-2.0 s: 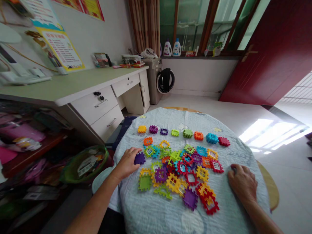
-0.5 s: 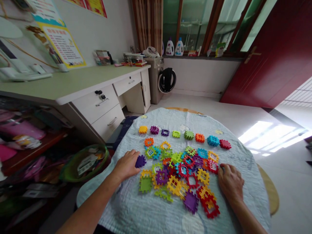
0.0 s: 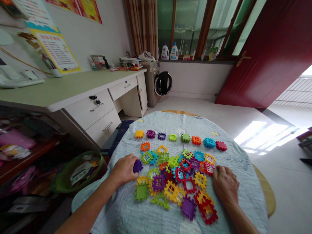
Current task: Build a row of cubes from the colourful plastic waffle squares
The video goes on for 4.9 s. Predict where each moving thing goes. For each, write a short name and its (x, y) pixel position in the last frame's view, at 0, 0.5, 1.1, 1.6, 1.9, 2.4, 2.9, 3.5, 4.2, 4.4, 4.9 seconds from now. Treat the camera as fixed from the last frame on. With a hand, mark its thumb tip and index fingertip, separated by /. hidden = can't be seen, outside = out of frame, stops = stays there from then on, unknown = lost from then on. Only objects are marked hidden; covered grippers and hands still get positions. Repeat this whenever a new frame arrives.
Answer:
dark purple solid waffle square: (138, 166) (164, 133) (165, 134) (164, 133) (164, 135) stops
yellow window waffle square: (171, 190) (171, 190) (171, 190) (171, 190) (171, 190) (171, 190) (171, 190) (171, 190) (174, 185) (174, 179) (177, 179)
orange frame waffle square: (145, 146) (145, 146) (145, 146) (145, 146) (145, 146) (146, 146) (146, 146) (161, 160) stops
red waffle square: hidden hidden hidden hidden hidden hidden hidden hidden (177, 177) (175, 174) (169, 168)
left hand: (135, 172)/(138, 163) (161, 138)/(165, 131) (161, 139)/(164, 133) (161, 137)/(164, 132) (161, 139)/(164, 134) (162, 140)/(166, 129) (146, 152)/(146, 146) (157, 166)/(158, 156) (173, 189)/(176, 172) (168, 179)/(173, 173) (179, 193)/(181, 169)

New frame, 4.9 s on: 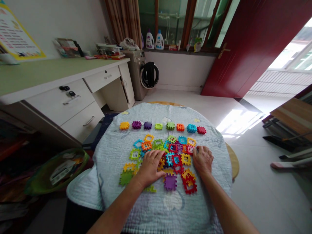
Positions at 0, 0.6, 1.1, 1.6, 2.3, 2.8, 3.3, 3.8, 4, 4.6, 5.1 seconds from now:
dark purple waffle square: hidden (152, 159) (152, 159) (152, 158) (146, 160) (146, 160) (146, 160) (146, 160) (146, 160) (147, 161) (151, 162)
yellow window waffle square: (161, 162) (141, 150) (134, 156) stops
red waffle square: (154, 154) (148, 149) (143, 151) stops
left hand: (163, 173)/(165, 153) (143, 150)/(142, 145) (153, 163)/(152, 156) (153, 162)/(154, 157) (141, 154)/(145, 153) (126, 151)/(127, 147) (127, 151)/(128, 149) stops
right hand: (195, 149)/(196, 149) (195, 149)/(197, 149) (195, 149)/(197, 149) (195, 149)/(197, 149) (195, 149)/(197, 149) (195, 149)/(197, 149) (196, 149)/(197, 149) (197, 150)/(198, 149) (192, 146)/(191, 143) (151, 166)/(144, 158) (154, 165)/(152, 164)

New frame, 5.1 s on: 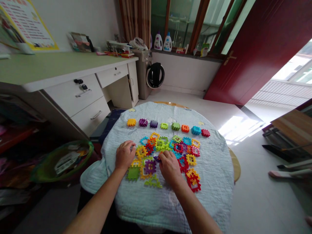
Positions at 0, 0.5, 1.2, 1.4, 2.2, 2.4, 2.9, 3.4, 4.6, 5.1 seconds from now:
dark purple frame waffle square: hidden hidden hidden hidden hidden hidden (180, 153) (181, 155) (177, 157) (157, 161)
blue window waffle square: (171, 156) (171, 156) (179, 155) (180, 158) hidden hidden hidden hidden hidden (183, 152)
lime green patterned waffle square: hidden hidden hidden hidden (167, 148) (167, 148) (172, 149) (173, 160) stops
right hand: (160, 162)/(158, 161) (185, 154)/(182, 150) (185, 159)/(182, 155) (187, 162)/(184, 159) (178, 155)/(175, 155) (177, 157)/(174, 156) (183, 150)/(180, 151) (179, 155)/(178, 153) (175, 164)/(174, 152) (155, 170)/(155, 157)

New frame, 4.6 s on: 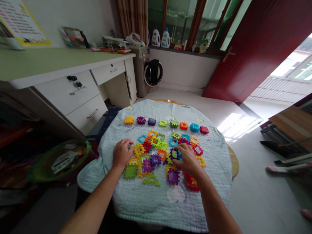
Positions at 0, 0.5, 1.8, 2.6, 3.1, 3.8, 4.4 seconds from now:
purple solid waffle square: (173, 176) (173, 176) (173, 176) (173, 176) (173, 176) (172, 164) (170, 163)
dark purple waffle square: (156, 160) (154, 161) (151, 121) hidden hidden hidden hidden
dark purple frame waffle square: (175, 154) (156, 158) (151, 119) stops
right hand: (173, 161)/(172, 149) (153, 167)/(153, 155) (151, 123)/(152, 118) (174, 150)/(172, 144) (174, 185)/(170, 170) (180, 164)/(177, 156) (170, 168)/(169, 157)

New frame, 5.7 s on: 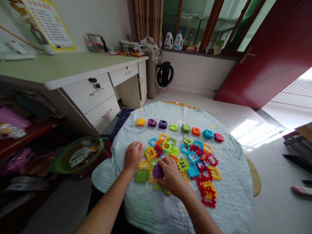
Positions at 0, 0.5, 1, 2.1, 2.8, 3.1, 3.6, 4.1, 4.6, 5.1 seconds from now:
purple solid waffle square: (158, 171) (160, 166) (153, 123) (151, 121) stops
yellow window waffle square: (151, 154) (151, 154) (151, 154) (151, 154) (151, 154) (151, 154) (148, 151) (143, 147) stops
lime green patterned waffle square: (183, 165) (183, 165) (183, 165) (183, 165) (183, 165) (183, 165) (183, 165) (183, 165) (179, 165) (180, 172)
left hand: (143, 145)/(144, 146) (143, 145)/(144, 147) (143, 146)/(144, 147) (143, 146)/(144, 147) (144, 146)/(144, 147) (146, 147)/(146, 148) (149, 151)/(148, 147) (143, 145)/(142, 144) (142, 145)/(140, 140) (143, 146)/(142, 143)
right hand: (161, 178)/(156, 167) (161, 173)/(159, 164) (153, 129)/(154, 122) (152, 126)/(152, 120) (165, 146)/(163, 137) (162, 183)/(159, 172) (161, 180)/(158, 176) (162, 180)/(158, 175) (175, 163)/(172, 159) (176, 158)/(177, 149)

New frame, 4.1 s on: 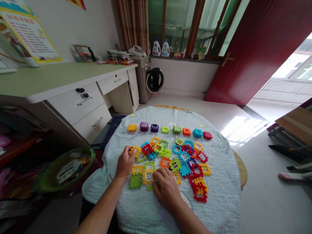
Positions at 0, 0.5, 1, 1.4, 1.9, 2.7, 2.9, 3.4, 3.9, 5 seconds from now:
lime green patterned waffle square: (175, 165) (171, 165) (173, 172) (174, 177) (176, 185) stops
red frame waffle square: hidden hidden hidden (177, 154) (174, 152) (174, 154) (173, 154) (174, 151) (171, 153) (170, 156)
right hand: (155, 182)/(151, 178) (167, 163)/(164, 161) (169, 159)/(169, 150) (162, 171)/(159, 164) (175, 152)/(173, 149) (174, 150)/(173, 142) (172, 148)/(173, 141) (174, 155)/(176, 149) (170, 154)/(171, 152) (172, 161)/(168, 153)

